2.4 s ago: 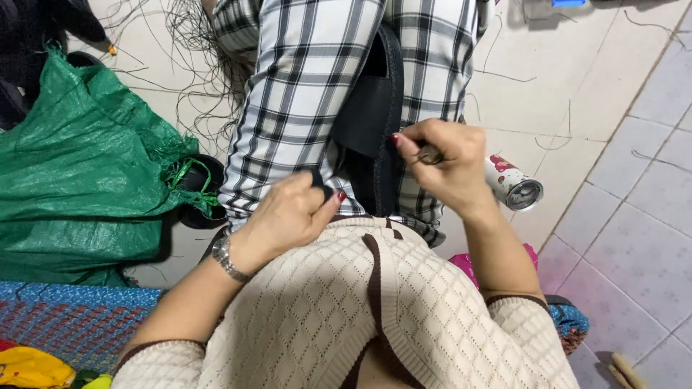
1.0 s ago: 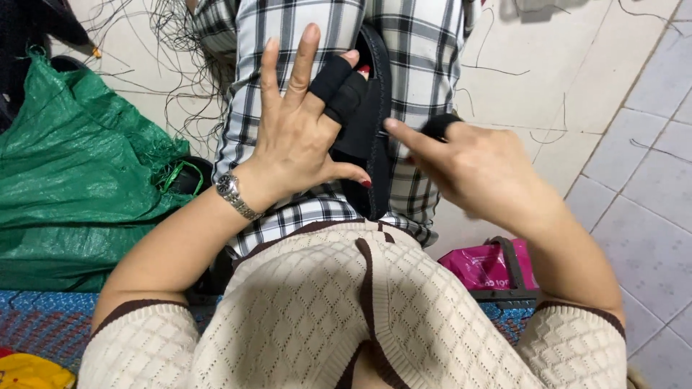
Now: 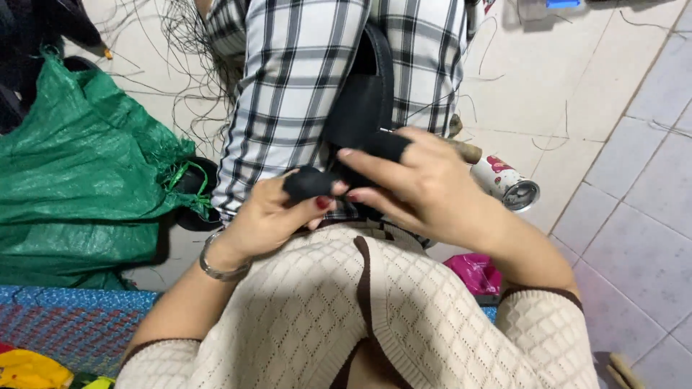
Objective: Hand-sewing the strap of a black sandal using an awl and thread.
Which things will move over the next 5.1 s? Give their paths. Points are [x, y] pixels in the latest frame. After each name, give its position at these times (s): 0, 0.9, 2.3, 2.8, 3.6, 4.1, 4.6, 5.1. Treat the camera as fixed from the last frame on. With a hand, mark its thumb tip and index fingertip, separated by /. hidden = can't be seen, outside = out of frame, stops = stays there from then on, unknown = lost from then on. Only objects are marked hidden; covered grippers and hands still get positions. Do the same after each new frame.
black slide sandal: [363, 110] [363, 110] [363, 110] [363, 110] [363, 110] [377, 106] [471, 177] [486, 189]
wooden-handled awl: [454, 148] [406, 142] [452, 146] [498, 151] [448, 136] [398, 178] [524, 211] [531, 223]
black sewing thread: [346, 192] hidden [415, 128] [427, 127] [400, 127] [268, 154] hidden hidden
left hand: [321, 205]/[333, 191] [332, 175]/[333, 164] [200, 138]/[182, 138] [309, 167]/[297, 154] [329, 211]/[298, 226] [203, 126]/[176, 104] [429, 234]/[425, 170] [462, 231]/[450, 184]
right hand: [358, 178]/[354, 159] [424, 161]/[413, 125] [459, 126]/[453, 115] [500, 142]/[499, 119] [408, 124]/[414, 129] [378, 168]/[422, 97] [491, 203]/[497, 161] [512, 208]/[503, 176]

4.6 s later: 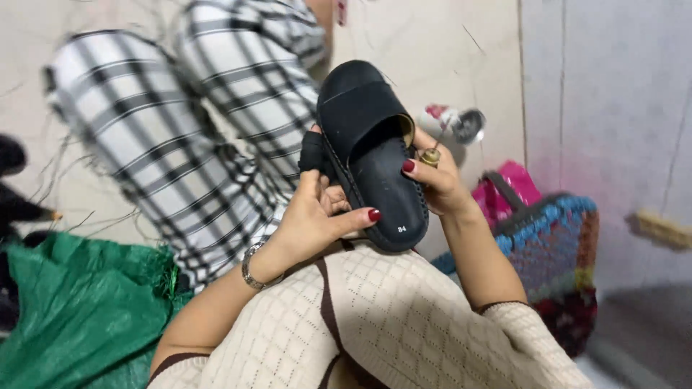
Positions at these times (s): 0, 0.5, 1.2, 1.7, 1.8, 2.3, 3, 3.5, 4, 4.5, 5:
black slide sandal: [373, 153] [395, 155] [259, 156] [256, 154] [254, 152] [255, 152] [260, 154] [251, 152] [257, 157] [244, 164] [244, 164]
wooden-handled awl: [430, 158] [456, 159] [306, 195] [295, 143] [293, 141] [286, 136] [280, 143] [275, 148] [281, 159] [287, 162] [293, 164]
left hand: [368, 226]/[336, 169] [392, 208]/[365, 167] [209, 239]/[177, 213] [288, 201]/[220, 125] [289, 199]/[218, 124] [292, 193]/[219, 118] [299, 184]/[230, 139] [300, 186]/[215, 127] [299, 187]/[233, 149] [246, 205]/[212, 188] [257, 251]/[256, 240]
right hand: [404, 166]/[392, 121] [435, 153]/[415, 125] [305, 198]/[276, 141] [313, 149]/[271, 144] [311, 147]/[269, 143] [303, 139]/[264, 141] [308, 154]/[265, 142] [291, 157]/[264, 151] [309, 156]/[275, 153] [295, 164]/[264, 157] [256, 234]/[243, 232]

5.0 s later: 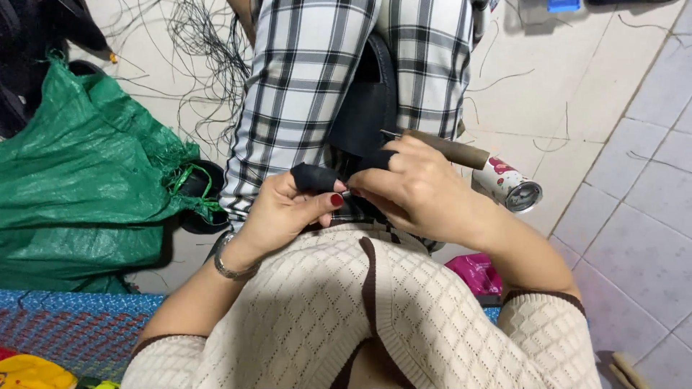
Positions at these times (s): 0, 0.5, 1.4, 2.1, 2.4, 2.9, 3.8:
wooden-handled awl: [448, 149] [391, 118] [458, 162] [559, 154] [515, 153] [444, 150] [438, 134]
black sewing thread: [347, 193] [372, 170] [415, 129] [499, 117] [519, 130] [403, 134] hidden
left hand: [335, 202]/[338, 191] [329, 172]/[329, 173] [309, 183]/[307, 164] [203, 149]/[195, 146] [230, 160]/[218, 162] [330, 177]/[329, 152] [337, 169]/[310, 59]
right hand: [364, 188]/[356, 178] [400, 129]/[394, 111] [412, 166]/[428, 133] [569, 120]/[564, 106] [575, 117]/[567, 113] [407, 144]/[412, 139] [428, 143]/[402, 121]

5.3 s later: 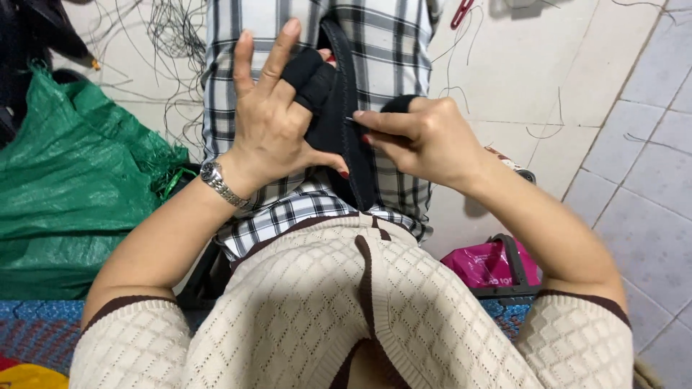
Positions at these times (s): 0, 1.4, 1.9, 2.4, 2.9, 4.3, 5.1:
black slide sandal: [342, 117] [332, 118] [335, 127] [348, 167] [344, 120] stops
wooden-handled awl: [378, 125] [375, 127] [376, 131] [391, 145] [447, 171] [447, 156] [447, 111]
black sewing thread: hidden hidden hidden hidden [394, 140] [392, 126] [395, 118]
left hand: [366, 165]/[339, 63] [326, 152]/[325, 155] [297, 189]/[302, 177] [374, 116]/[365, 107] [287, 189]/[286, 166] [300, 175]/[295, 162] [297, 172]/[273, 156]
right hand: [377, 137]/[363, 122] [388, 137]/[389, 126] [407, 154]/[372, 130] [435, 175]/[397, 143] [415, 173]/[428, 156] [441, 154]/[424, 117] [410, 122]/[417, 126]

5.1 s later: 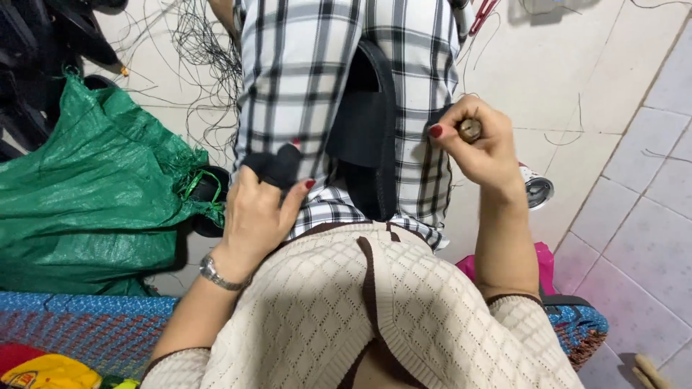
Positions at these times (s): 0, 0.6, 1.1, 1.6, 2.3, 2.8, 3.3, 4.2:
black slide sandal: [365, 130] [365, 130] [365, 130] [369, 139] [350, 129] [350, 129] [347, 135] [359, 132]
wooden-handled awl: [469, 129] [475, 110] [422, 141] [408, 141] [429, 146] [429, 146] [421, 147] [409, 149]
black sewing thread: [413, 132] [416, 117] [443, 159] hidden hidden [339, 201] hidden hidden
left hand: [313, 185]/[290, 168] [255, 240]/[234, 259] [347, 190]/[333, 95] [382, 178]/[349, 123] [300, 233]/[305, 217] [328, 206]/[329, 198] [338, 171]/[339, 169] [351, 179]/[353, 175]
right hand: [428, 136]/[435, 140] [434, 108]/[438, 97] [422, 153]/[392, 131] [426, 160]/[398, 135] outside/[667, 98] [365, 176]/[364, 166] [405, 146]/[396, 133] [430, 158]/[393, 131]

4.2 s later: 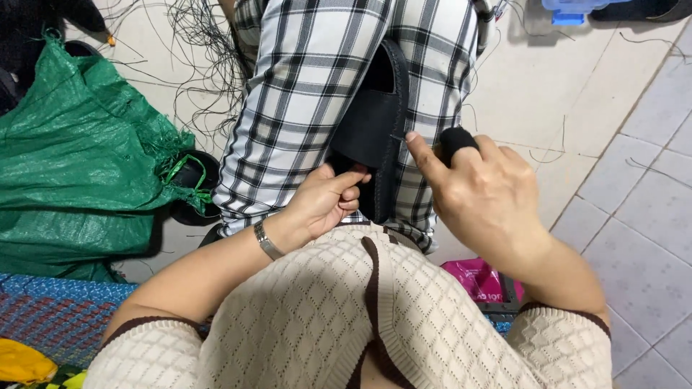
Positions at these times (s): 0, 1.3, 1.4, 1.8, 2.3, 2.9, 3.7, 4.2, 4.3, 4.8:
wooden-handled awl: [432, 149] hidden hidden [467, 153] [427, 127] [484, 184] [495, 161] [489, 165] [459, 167] [462, 136]
black sewing thread: hidden hidden hidden [353, 184] [385, 170] [425, 153] [436, 126] [434, 134] [416, 142] [408, 135]
left hand: [357, 175]/[358, 172] [346, 162]/[345, 161] [352, 166]/[352, 160] [337, 195]/[341, 187] [348, 166]/[345, 172] [269, 165]/[263, 147] [228, 160]/[219, 146] [322, 182]/[323, 142] [333, 218]/[328, 211] [333, 205]/[300, 218]
right hand: [448, 160]/[414, 130] [425, 128]/[416, 129] [425, 139]/[412, 131] [367, 183]/[365, 162] [427, 123]/[419, 120] [454, 187]/[454, 169] [489, 124]/[479, 130] [464, 153]/[457, 130] [419, 163]/[422, 132] [419, 127]/[421, 134]

